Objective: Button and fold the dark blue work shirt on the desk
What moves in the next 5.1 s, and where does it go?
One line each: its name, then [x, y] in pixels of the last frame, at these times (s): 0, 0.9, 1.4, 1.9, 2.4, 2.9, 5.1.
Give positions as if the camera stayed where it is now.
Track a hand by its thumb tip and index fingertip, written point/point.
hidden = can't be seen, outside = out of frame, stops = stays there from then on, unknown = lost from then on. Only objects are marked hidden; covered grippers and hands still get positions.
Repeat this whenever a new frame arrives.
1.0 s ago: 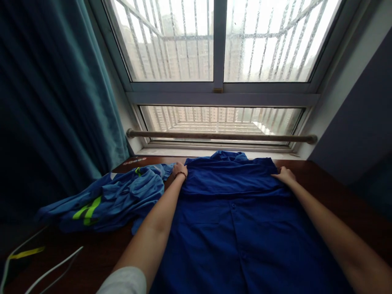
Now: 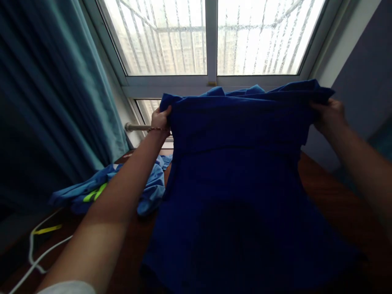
dark blue work shirt: [239, 184] [239, 234] [237, 242] [241, 246] [242, 242] [241, 237] [329, 219]
left hand: [174, 105]/[172, 106] [151, 261]/[168, 254] [130, 282]/[158, 266] outside [210, 273]/[216, 253] [207, 258]/[209, 248] unknown
right hand: [308, 102]/[311, 97] [335, 261]/[300, 243] unknown

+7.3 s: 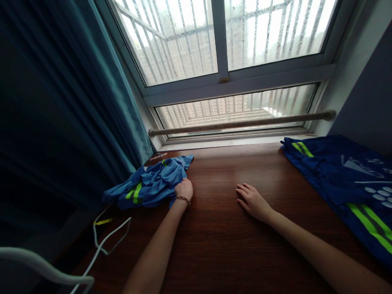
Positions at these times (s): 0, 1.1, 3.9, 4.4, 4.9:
light blue work shirt: hidden [206, 205] [239, 223] [234, 214] [228, 196]
right hand: [240, 200]/[236, 190] [230, 224]/[216, 212] [295, 235]/[284, 229] [245, 173]/[245, 164] [258, 161]/[256, 156]

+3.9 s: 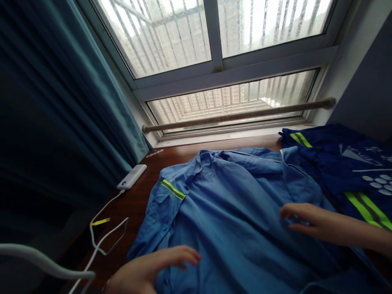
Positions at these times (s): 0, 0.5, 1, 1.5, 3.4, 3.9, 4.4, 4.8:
light blue work shirt: [236, 220] [232, 209] [226, 191] [229, 194] hidden [223, 208] [226, 199] [226, 199]
left hand: outside/[200, 248] [213, 182]/[204, 171] [211, 164]/[206, 158] [210, 163]/[207, 159] unknown
right hand: [294, 229]/[282, 222] [243, 167]/[243, 158] [256, 154]/[254, 149] [307, 137]/[304, 132] unknown

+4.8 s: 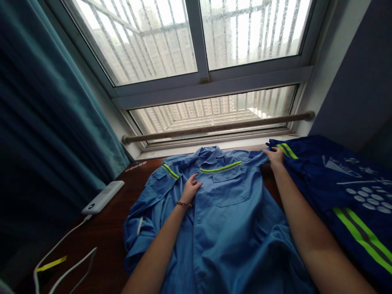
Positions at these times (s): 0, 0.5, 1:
left hand: [204, 183]/[199, 174] [207, 186]/[203, 176] [193, 192]/[192, 179]
right hand: [264, 152]/[270, 149] [273, 146]/[276, 142] [214, 178]/[219, 170]

